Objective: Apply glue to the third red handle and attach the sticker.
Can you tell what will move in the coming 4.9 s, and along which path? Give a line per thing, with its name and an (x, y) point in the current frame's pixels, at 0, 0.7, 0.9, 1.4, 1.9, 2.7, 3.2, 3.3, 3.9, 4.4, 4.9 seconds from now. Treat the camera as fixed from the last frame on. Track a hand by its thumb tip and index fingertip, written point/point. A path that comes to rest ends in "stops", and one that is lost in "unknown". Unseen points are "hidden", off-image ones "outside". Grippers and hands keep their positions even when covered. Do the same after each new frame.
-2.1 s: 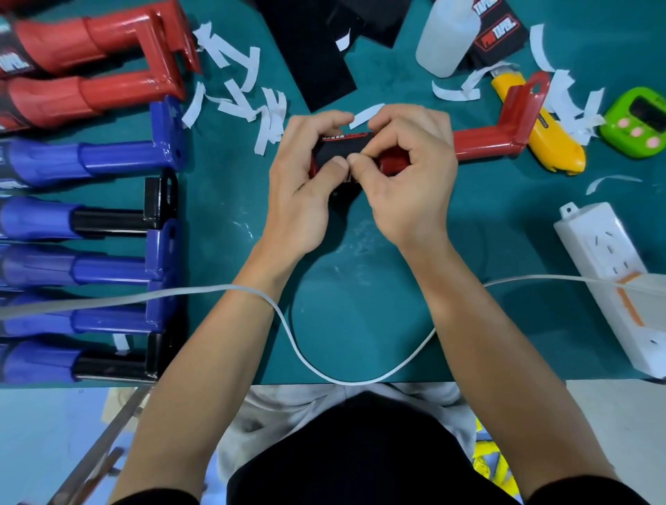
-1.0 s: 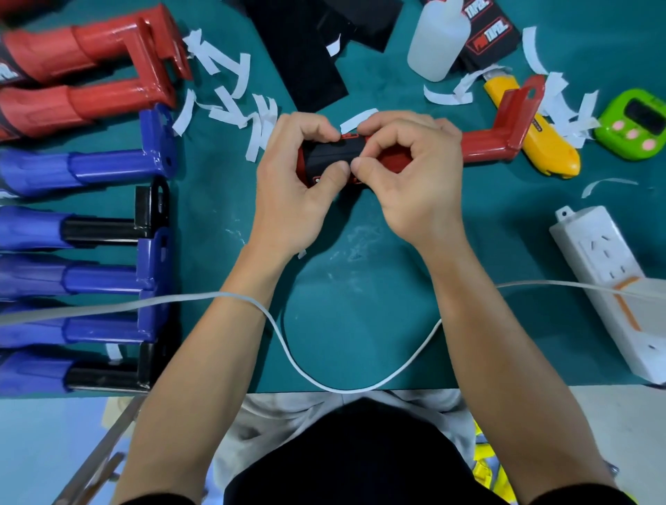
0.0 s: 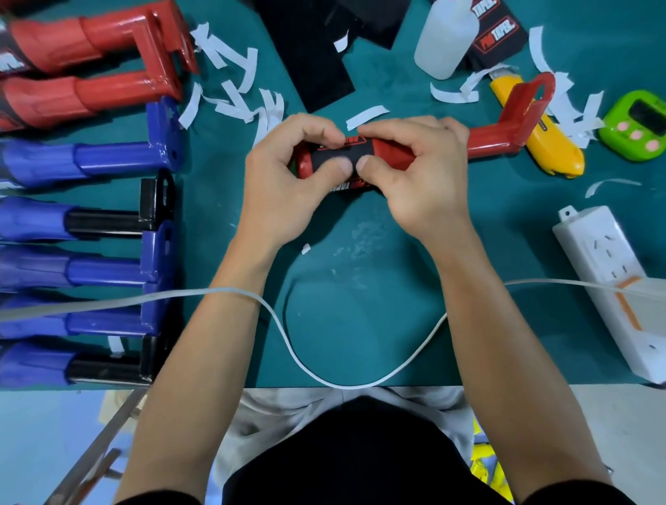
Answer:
left hand: (343, 166)/(339, 139) (355, 187)/(349, 135) (356, 188)/(348, 135) (360, 192)/(348, 139) (365, 182)/(354, 138) (351, 176)/(356, 135) (335, 163)/(355, 135) (335, 163)/(355, 136) (335, 157)/(352, 134) (333, 160)/(351, 134) (356, 202)/(352, 127)
right hand: (361, 150)/(360, 122) (376, 179)/(382, 143) (369, 172)/(374, 167) (365, 163)/(373, 165) (367, 168)/(378, 170) (361, 158)/(364, 124) (361, 158)/(364, 122) (361, 158)/(364, 122) (392, 146)/(369, 120) (368, 160)/(358, 126) (368, 154)/(357, 127)

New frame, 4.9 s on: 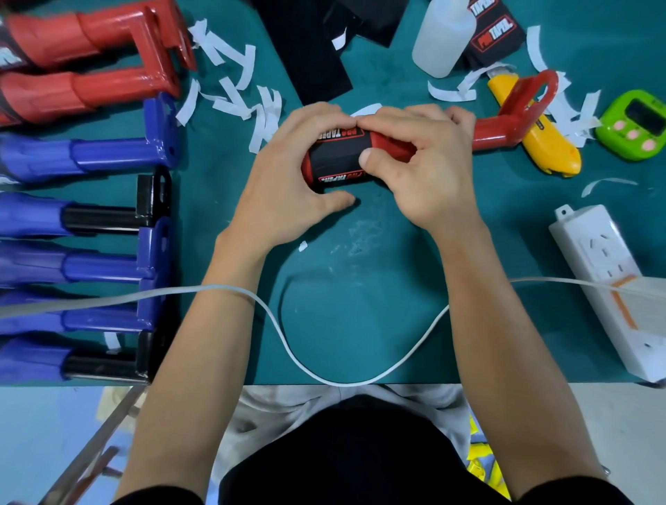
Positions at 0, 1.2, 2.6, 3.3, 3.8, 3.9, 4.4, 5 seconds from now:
red handle with black logo sticker: (415, 146) (415, 141) (412, 136) (415, 130) stops
translucent white glue bottle: (444, 35) (455, 59) (470, 75) (410, 149) (402, 151) stops
left hand: (352, 199)/(349, 124) (337, 181)/(337, 123) (340, 175)/(343, 117) (343, 167)/(344, 114) stops
right hand: (365, 151)/(354, 124) (452, 83)/(463, 50) (430, 118)/(439, 104) (366, 135)/(388, 117) (358, 141)/(376, 125) (355, 141)/(375, 123) (355, 146)/(370, 129) (353, 144)/(369, 127)

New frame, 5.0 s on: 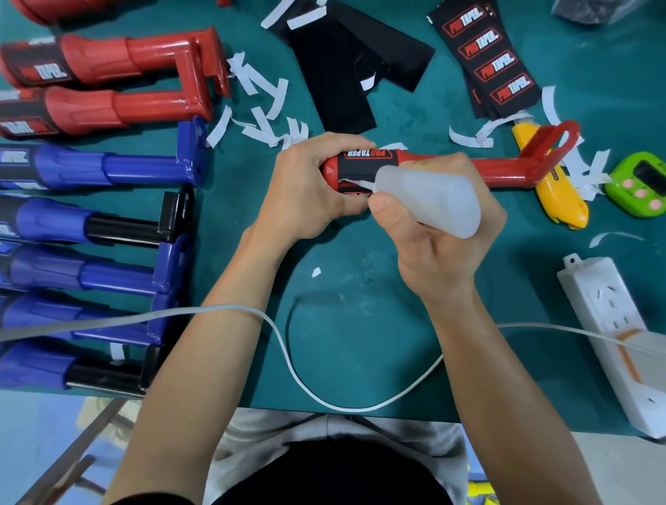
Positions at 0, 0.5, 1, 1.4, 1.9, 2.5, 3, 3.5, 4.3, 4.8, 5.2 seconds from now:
translucent white glue bottle: (427, 198) (428, 198) (435, 195) (433, 193) (435, 191) (450, 181) (445, 184) (446, 182) (460, 180) (467, 180) (472, 183)
right hand: (381, 187)/(398, 173) (385, 186)/(396, 177) (390, 186)/(408, 173) (390, 183)/(407, 172) (391, 180)/(411, 169) (405, 171)/(414, 171) (399, 170)/(414, 172) (402, 170)/(418, 174) (414, 166)/(437, 166) (421, 163)/(450, 166) (428, 168)/(450, 170)

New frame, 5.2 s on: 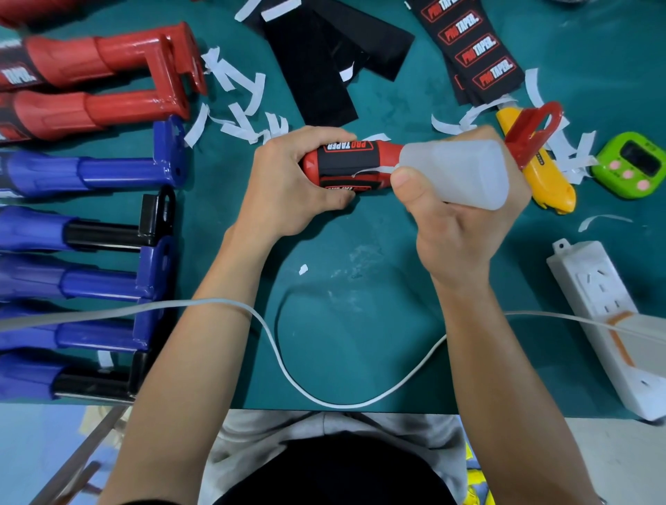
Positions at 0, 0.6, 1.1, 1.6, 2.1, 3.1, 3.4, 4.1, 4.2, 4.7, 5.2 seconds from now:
translucent white glue bottle: (452, 172) (467, 167) (473, 166) (481, 164) (491, 162) (441, 173) (448, 171) (463, 169) (468, 167) (486, 164) (482, 163)
right hand: (406, 158)/(428, 160) (415, 161)/(437, 157) (422, 155)/(445, 148) (425, 156)/(463, 152) (431, 146)/(463, 133) (391, 160)/(421, 157) (400, 160)/(424, 158) (414, 155)/(438, 154) (417, 154)/(449, 153) (430, 153)/(474, 148) (426, 153)/(455, 156)

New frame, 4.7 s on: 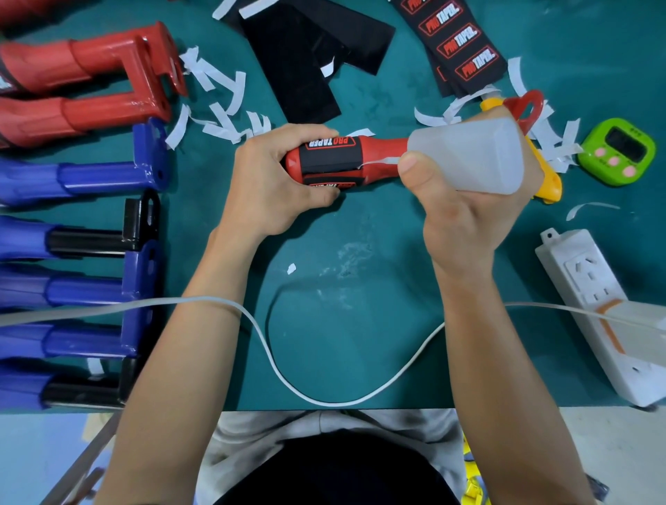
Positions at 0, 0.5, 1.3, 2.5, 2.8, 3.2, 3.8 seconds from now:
translucent white glue bottle: (464, 155) (461, 154) (407, 163) (406, 158) (404, 160) (401, 164) (406, 165)
right hand: (408, 145)/(451, 139) (406, 146)/(434, 148) (357, 159)/(381, 153) (357, 156)/(383, 154) (355, 154)/(385, 148) (352, 157)/(381, 154) (356, 159)/(382, 158)

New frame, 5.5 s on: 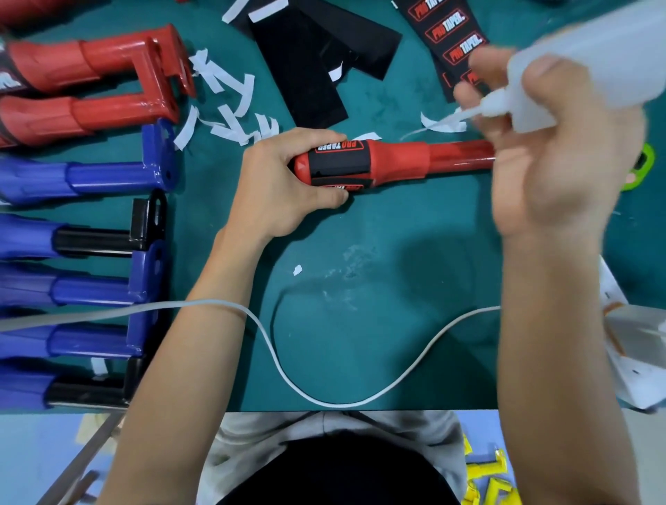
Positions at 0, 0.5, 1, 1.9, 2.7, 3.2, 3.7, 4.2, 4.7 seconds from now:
left hand: (343, 199)/(343, 147) (342, 197)/(342, 143) (342, 198)/(343, 142) (347, 194)/(337, 141) (343, 177)/(334, 144) (342, 182)/(341, 144) (342, 186)/(341, 147) (342, 185)/(338, 148) (338, 182)/(337, 145)

